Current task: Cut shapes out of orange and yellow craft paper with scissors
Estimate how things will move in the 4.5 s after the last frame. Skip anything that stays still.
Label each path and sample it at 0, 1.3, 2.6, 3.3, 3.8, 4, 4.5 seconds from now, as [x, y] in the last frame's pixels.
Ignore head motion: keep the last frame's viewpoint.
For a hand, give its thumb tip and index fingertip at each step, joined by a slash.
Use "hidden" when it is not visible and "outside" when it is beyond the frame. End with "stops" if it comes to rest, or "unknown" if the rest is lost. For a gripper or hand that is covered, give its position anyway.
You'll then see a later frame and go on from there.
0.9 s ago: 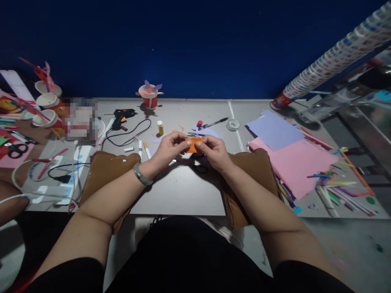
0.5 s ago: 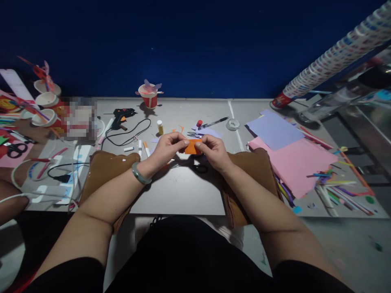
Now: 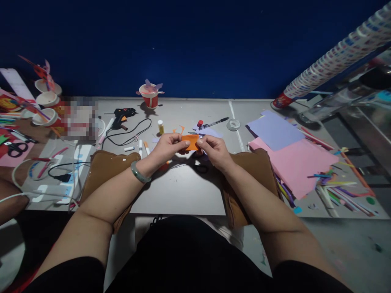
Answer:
folded orange craft paper: [191, 143] [171, 122] [172, 123] [177, 126] stops
large black-handled scissors: [200, 167] [215, 119] [190, 141] stops
left hand: [192, 142]/[184, 146] [173, 120]/[169, 126] [175, 120]/[170, 128] [178, 125]/[175, 131] [178, 126]/[174, 132] [177, 126]/[174, 132] [177, 124]/[171, 132]
right hand: [196, 139]/[202, 150] [213, 127]/[212, 134] [186, 162]/[189, 154] [185, 162]/[189, 157] [184, 161]/[191, 158] [184, 160]/[191, 157] [184, 157]/[192, 158]

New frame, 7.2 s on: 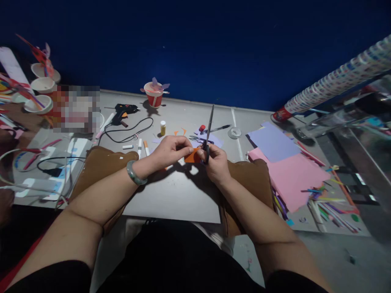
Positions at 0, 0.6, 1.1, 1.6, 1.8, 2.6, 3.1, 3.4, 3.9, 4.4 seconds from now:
folded orange craft paper: [192, 155] [192, 156] [194, 157] [194, 156] [193, 156] [181, 134] stops
large black-handled scissors: [208, 137] [213, 136] [214, 136] [213, 136] [214, 137] [190, 152] stops
left hand: [194, 149]/[190, 153] [198, 154]/[194, 155] [198, 150]/[191, 154] [203, 151]/[193, 155] [199, 149]/[191, 154] [184, 126]/[177, 133] stops
right hand: [196, 149]/[199, 153] [200, 148]/[203, 153] [200, 146]/[204, 153] [200, 147]/[203, 153] [199, 147]/[202, 153] [184, 172]/[186, 167] [185, 170]/[188, 168] [185, 169]/[188, 168] [186, 167]/[188, 168] [186, 164]/[188, 168]

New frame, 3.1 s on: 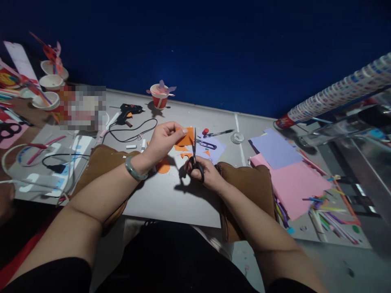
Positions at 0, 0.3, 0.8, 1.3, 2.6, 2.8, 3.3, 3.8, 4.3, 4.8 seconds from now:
folded orange craft paper: [186, 137] [187, 137] [186, 136] [185, 137] [185, 135] [185, 135] [192, 147] [199, 151] [196, 149] [193, 155]
large black-handled scissors: [194, 155] [194, 155] [194, 153] [194, 153] [194, 152] [194, 152] [216, 142] [222, 142] [219, 142] [214, 144]
left hand: [190, 129]/[183, 136] [190, 130]/[183, 136] [189, 129]/[182, 136] [188, 128]/[182, 135] [187, 127]/[181, 135] [186, 128]/[181, 135] [197, 139]/[189, 145] [202, 155]/[193, 153] [198, 146]/[192, 146] [198, 146]/[191, 152]
right hand: [189, 173]/[191, 170] [189, 172]/[191, 170] [191, 169]/[191, 170] [190, 167]/[191, 171] [190, 163]/[195, 172] [190, 163]/[196, 172] [201, 152]/[199, 157] [204, 151]/[207, 155] [203, 151]/[203, 153] [198, 155]/[204, 159]

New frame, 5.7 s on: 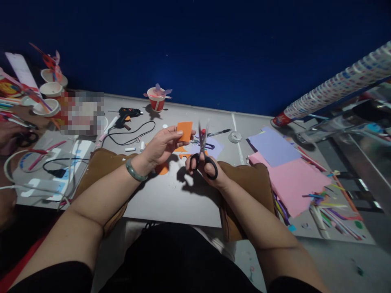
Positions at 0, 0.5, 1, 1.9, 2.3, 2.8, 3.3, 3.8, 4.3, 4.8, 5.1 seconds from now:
folded orange craft paper: [185, 132] [170, 117] [176, 124] [177, 125] [178, 126] [178, 126] [178, 125] [179, 125] [186, 130] [190, 134] [191, 136]
large black-handled scissors: [202, 151] [199, 155] [193, 161] [192, 160] [190, 160] [189, 161] [189, 161] [192, 158] [198, 155] [202, 151] [203, 150]
left hand: [186, 133]/[187, 133] [170, 120]/[174, 119] [173, 125]/[168, 129] [175, 126]/[168, 130] [177, 127]/[170, 132] [176, 127]/[170, 131] [176, 126]/[169, 131] [178, 127]/[170, 132] [186, 131]/[179, 136] [192, 136]/[188, 139] [194, 138]/[187, 142]
right hand: [203, 165]/[193, 168] [216, 165]/[196, 179] [202, 181]/[191, 182] [200, 178]/[191, 181] [199, 177]/[191, 181] [196, 176]/[189, 181] [197, 176]/[189, 181] [200, 172]/[191, 179] [209, 169]/[192, 177] [215, 164]/[195, 175] [218, 163]/[196, 174]

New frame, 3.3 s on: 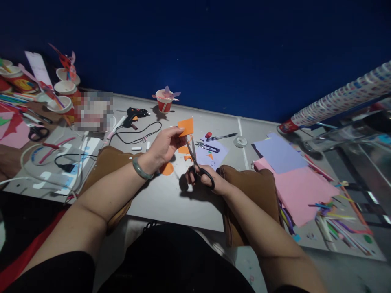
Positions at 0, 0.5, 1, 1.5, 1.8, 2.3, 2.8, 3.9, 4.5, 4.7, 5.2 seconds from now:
folded orange craft paper: [186, 127] [187, 127] [193, 132] [197, 137] [199, 138] [199, 138] [199, 138] [197, 136] [195, 134] [198, 140] [203, 150]
large black-handled scissors: [195, 163] [198, 160] [204, 157] [209, 153] [210, 152] [211, 152] [210, 152] [209, 152] [209, 153] [217, 151] [225, 148]
left hand: [184, 128]/[177, 132] [186, 129]/[178, 133] [193, 133]/[186, 137] [200, 138]/[194, 141] [201, 140]/[194, 144] [201, 140]/[194, 145] [201, 140]/[193, 144] [201, 138]/[192, 142] [199, 137]/[190, 142] [201, 141]/[194, 144] [205, 151]/[200, 154]
right hand: [204, 178]/[194, 183] [207, 174]/[196, 181] [216, 171]/[198, 179] [222, 167]/[201, 177] [225, 166]/[201, 176] [228, 165]/[204, 176] [227, 166]/[204, 175] [227, 160]/[207, 175] [224, 156]/[213, 174] [234, 146]/[220, 164] [202, 158]/[205, 157]

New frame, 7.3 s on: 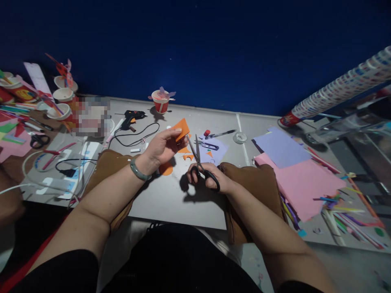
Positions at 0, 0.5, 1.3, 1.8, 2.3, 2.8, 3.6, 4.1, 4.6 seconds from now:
folded orange craft paper: [181, 129] [181, 130] [181, 129] [182, 130] [185, 133] [189, 138] [189, 136] [182, 129] [179, 127]
large black-handled scissors: [199, 163] [199, 162] [199, 163] [199, 162] [202, 158] [204, 156] [204, 154] [209, 153] [201, 160]
left hand: [182, 130]/[177, 135] [183, 131]/[177, 135] [182, 130]/[177, 134] [184, 131]/[177, 135] [189, 134]/[185, 135] [194, 139]/[190, 142] [193, 135]/[191, 137] [186, 129]/[182, 132] [182, 126]/[176, 133]
right hand: [209, 184]/[197, 183] [210, 181]/[198, 183] [209, 184]/[198, 183] [210, 182]/[198, 183] [214, 177]/[200, 180] [218, 175]/[201, 180] [218, 166]/[209, 178] [224, 174]/[208, 179] [213, 177]/[202, 182]

